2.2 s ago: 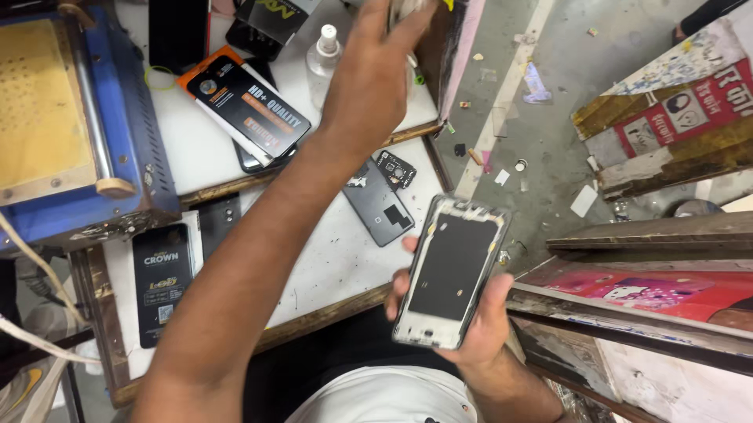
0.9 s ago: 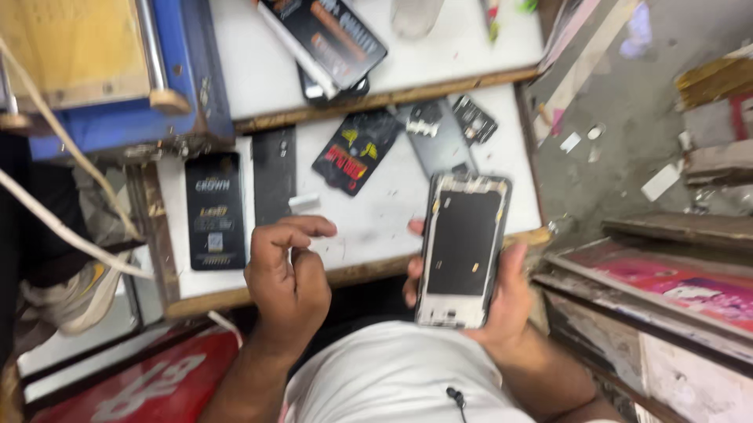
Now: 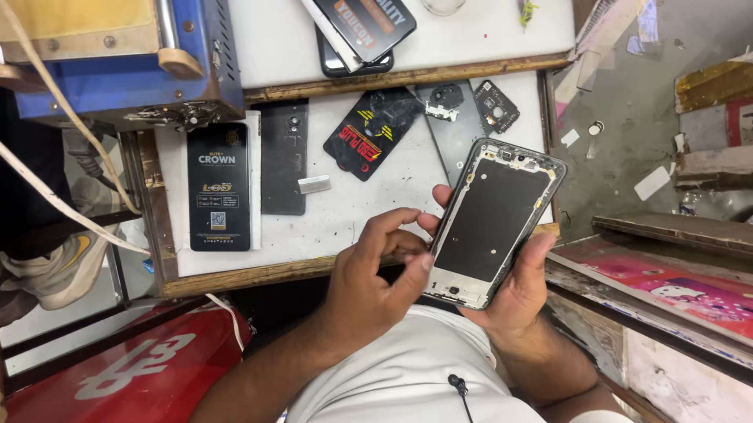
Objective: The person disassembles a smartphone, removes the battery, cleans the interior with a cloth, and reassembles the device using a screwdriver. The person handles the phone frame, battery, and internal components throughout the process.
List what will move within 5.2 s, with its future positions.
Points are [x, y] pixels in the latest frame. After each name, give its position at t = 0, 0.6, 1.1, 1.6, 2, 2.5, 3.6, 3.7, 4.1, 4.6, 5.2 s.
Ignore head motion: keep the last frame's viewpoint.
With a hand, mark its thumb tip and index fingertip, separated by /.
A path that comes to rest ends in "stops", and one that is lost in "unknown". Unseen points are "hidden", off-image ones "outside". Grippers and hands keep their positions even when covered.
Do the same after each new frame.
opened smartphone frame: [492, 223] [473, 237] [443, 258] [428, 254] [432, 253] [433, 248] [403, 179] [431, 186] [490, 184] [534, 191] [463, 269]
Youcon HD+ replacement screen: [367, 21] [367, 21] [367, 21] [367, 21] [367, 21] [367, 21] [367, 21] [367, 21] [367, 21] [367, 21] outside
white and orange Youcon sleeve: [334, 35] [334, 35] [334, 35] [334, 35] [334, 35] [334, 35] [334, 35] [334, 35] [334, 35] [334, 35] outside
left hand: [427, 260]/[414, 212] [428, 228]/[409, 215] [351, 138]/[353, 135] [390, 195]/[388, 180] [392, 203]/[386, 190] [393, 192]/[390, 182] [441, 306]/[449, 206] [430, 332]/[462, 258] [460, 314]/[492, 278] [492, 368]/[501, 359] outside
right hand: [555, 235]/[476, 180] [534, 255]/[441, 213] [508, 246]/[411, 222] [494, 245]/[396, 232] [494, 251]/[399, 232] [492, 252]/[401, 231] [515, 205]/[411, 191] [540, 194]/[411, 170] [570, 195]/[475, 143] [613, 207]/[537, 136] [553, 274]/[413, 233]

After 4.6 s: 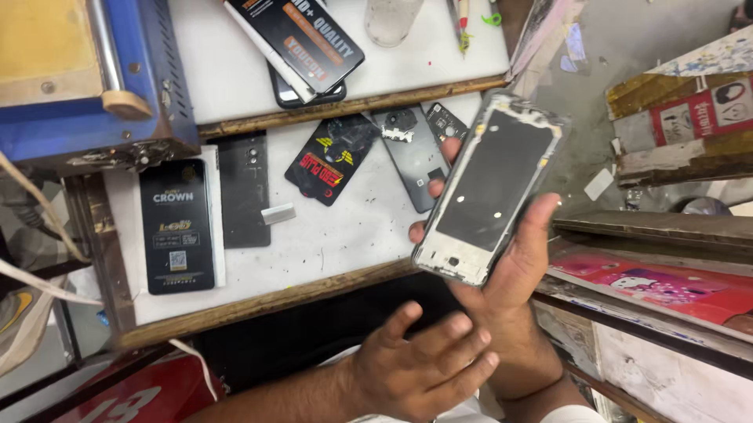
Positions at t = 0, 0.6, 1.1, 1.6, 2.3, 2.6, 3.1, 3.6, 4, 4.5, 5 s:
opened smartphone frame: [492, 188] [435, 271] [457, 293] [449, 239] [449, 209] [452, 210] [461, 190] [466, 191] [463, 189] [467, 187] [484, 172]
Youcon HD+ replacement screen: [300, 38] outside outside [291, 12] [258, 15] [268, 29] [251, 112] [350, 193] [373, 204] [386, 197] [422, 234]
white and orange Youcon sleeve: [273, 56] outside outside outside [269, 65] stops
left hand: [476, 364]/[484, 353] [319, 10]/outside [301, 26]/outside [324, 47]/outside [283, 52]/[268, 24] [304, 64]/[275, 20] [215, 108]/[247, 72] [343, 235]/[340, 192] [360, 248]/[352, 206] [370, 243]/[359, 201] [394, 263]/[383, 235]
right hand: [563, 194]/[487, 136] [518, 264]/[382, 243] [536, 278]/[426, 237] [514, 227]/[426, 191] [507, 202]/[439, 161] [508, 202]/[439, 162] [516, 187]/[455, 145] [518, 199]/[455, 152] [515, 196]/[463, 154] [518, 201]/[469, 163] [520, 209]/[465, 155]

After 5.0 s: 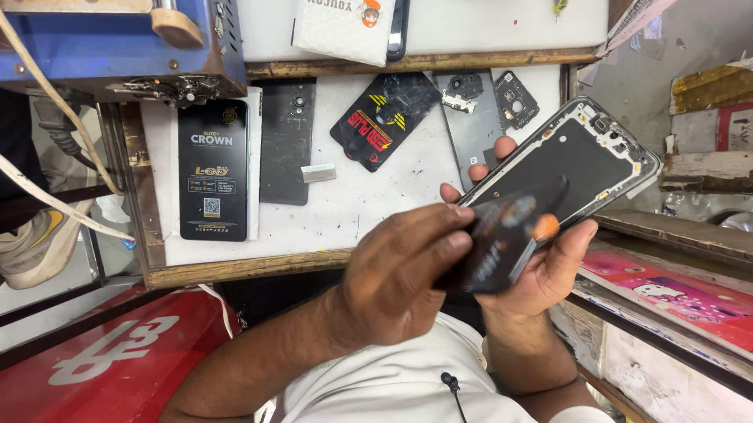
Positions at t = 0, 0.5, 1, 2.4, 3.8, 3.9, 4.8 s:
opened smartphone frame: [565, 176] [565, 190] [536, 204] [468, 220] [491, 205] [487, 203] [450, 288]
Youcon HD+ replacement screen: [500, 241] [502, 232] [486, 228] [462, 215] [494, 202] [492, 201] hidden
left hand: [449, 262]/[455, 234] [460, 262]/[471, 230] [439, 259]/[466, 232] [465, 290]/[467, 207] [452, 295]/[438, 260] [453, 296]/[440, 260] [420, 277]/[437, 250]
right hand: [601, 227]/[543, 153] [573, 253]/[525, 157] [543, 265]/[523, 159] [500, 265]/[454, 164] [501, 231]/[472, 153] [501, 227]/[472, 158] [446, 271]/[449, 272]

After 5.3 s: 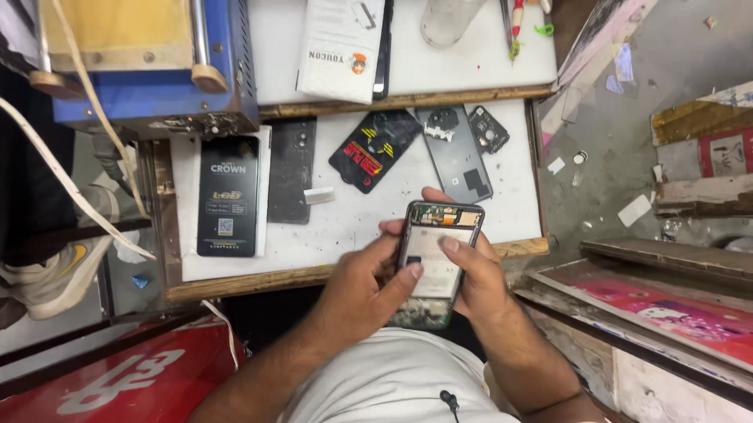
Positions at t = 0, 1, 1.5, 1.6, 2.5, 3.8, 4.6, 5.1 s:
opened smartphone frame: [433, 266] [425, 267] [434, 269] [436, 269] [442, 269] [469, 246] [437, 290] [423, 258]
left hand: [417, 270]/[419, 249] [396, 231]/[393, 209] [391, 230]/[393, 220] [397, 235]/[397, 221] [407, 242]/[411, 224] [423, 283]/[423, 249] [422, 303]/[427, 295] [409, 265]/[401, 243]
right hand: [449, 240]/[428, 195] [442, 252]/[426, 209] [453, 269]/[435, 224] [453, 269]/[437, 224] [448, 278]/[438, 232] [483, 221]/[469, 175] [450, 241]/[418, 212] [421, 282]/[401, 231]

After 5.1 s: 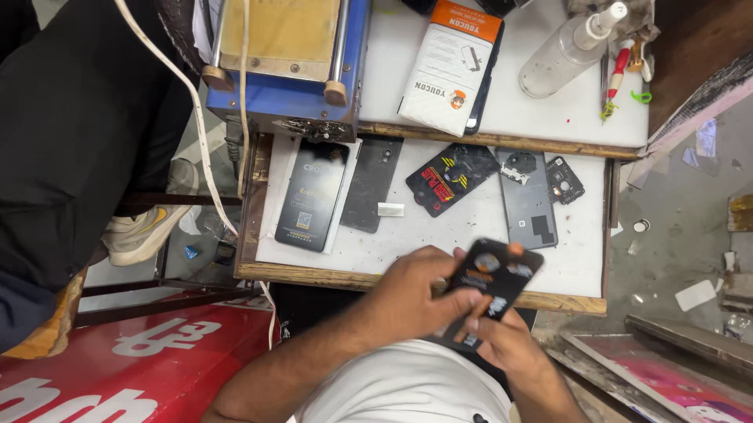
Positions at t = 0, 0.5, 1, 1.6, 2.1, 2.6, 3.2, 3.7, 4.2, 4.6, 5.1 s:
opened smartphone frame: [482, 298] [490, 229] [479, 214] [487, 218] [492, 228] [488, 229] [500, 234] [489, 233] [495, 234] [506, 232] [496, 238]
Youcon HD+ replacement screen: [484, 296] [490, 228] [479, 211] [488, 215] [492, 225] [488, 226] [501, 232] [489, 231] [495, 232] [507, 230] [496, 235]
cream charging cable: [245, 118] [250, 69] [253, 88] [349, 169] [259, 158] [269, 158] [263, 225] [287, 253] [283, 265] [280, 282] [298, 244]
small razor blade: [391, 209] [391, 209] [391, 209] [391, 209] [391, 209] [391, 209] [391, 209] [391, 209] [391, 209] [391, 209] [396, 227]
left hand: [473, 300]/[468, 278] [261, 89]/[240, 52] [250, 257]/[241, 252] [338, 356]/[328, 355] [295, 347]/[288, 343] [296, 345]/[293, 331] [394, 314]/[377, 306] [430, 276]/[435, 265] [447, 285]/[456, 273] [449, 277]/[455, 276] [388, 222]/[386, 212]
right hand: [473, 321]/[460, 268] [483, 245]/[469, 203] [477, 230]/[460, 195] [485, 232]/[466, 202] [487, 244]/[470, 201] [483, 248]/[469, 202] [497, 253]/[482, 201] [491, 243]/[477, 200] [493, 244]/[482, 201] [492, 247]/[493, 203] [483, 253]/[481, 207]

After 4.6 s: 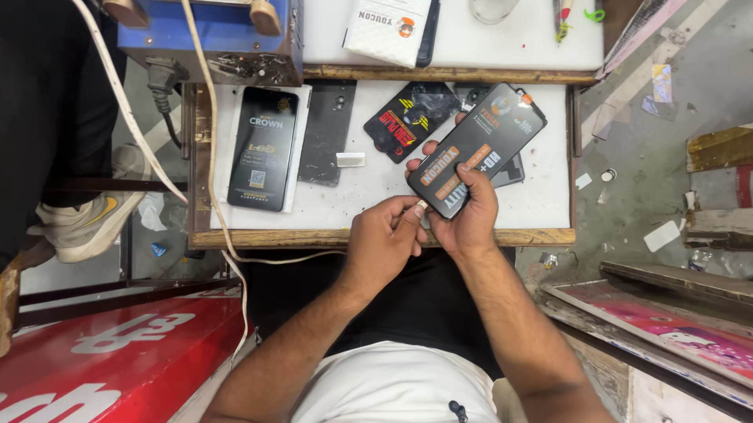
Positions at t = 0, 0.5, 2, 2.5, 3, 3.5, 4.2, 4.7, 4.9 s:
opened smartphone frame: [476, 153] [466, 159] [466, 167] [459, 179] [466, 208] [480, 215] [374, 146] [359, 138] [361, 138]
Youcon HD+ replacement screen: [476, 150] [466, 156] [466, 165] [459, 176] [464, 212] [479, 217] [377, 145] [362, 137] [363, 137]
cream charging cable: [218, 211] [235, 163] stops
dark grey phone panel: [326, 133] [340, 103] [419, 75] stops
black Crown LCD screen: [264, 149] [264, 149] [279, 131] [264, 127] stops
small razor blade: [351, 160] [366, 159] hidden hidden hidden hidden hidden hidden hidden
left hand: [421, 208]/[428, 208] [351, 158]/[347, 146] [297, 178]/[268, 121] [419, 213]/[420, 198] [415, 224]/[413, 209] [428, 230]/[429, 211] [359, 177]/[355, 157] [345, 174]/[342, 151] [343, 174]/[340, 149]
right hand: [462, 168]/[461, 124] [453, 175]/[448, 129] [458, 188]/[441, 139] [450, 199]/[426, 150] [518, 210]/[523, 163] [535, 220]/[540, 198] [424, 182]/[424, 140] [433, 98]/[437, 50] [435, 57]/[428, 19]

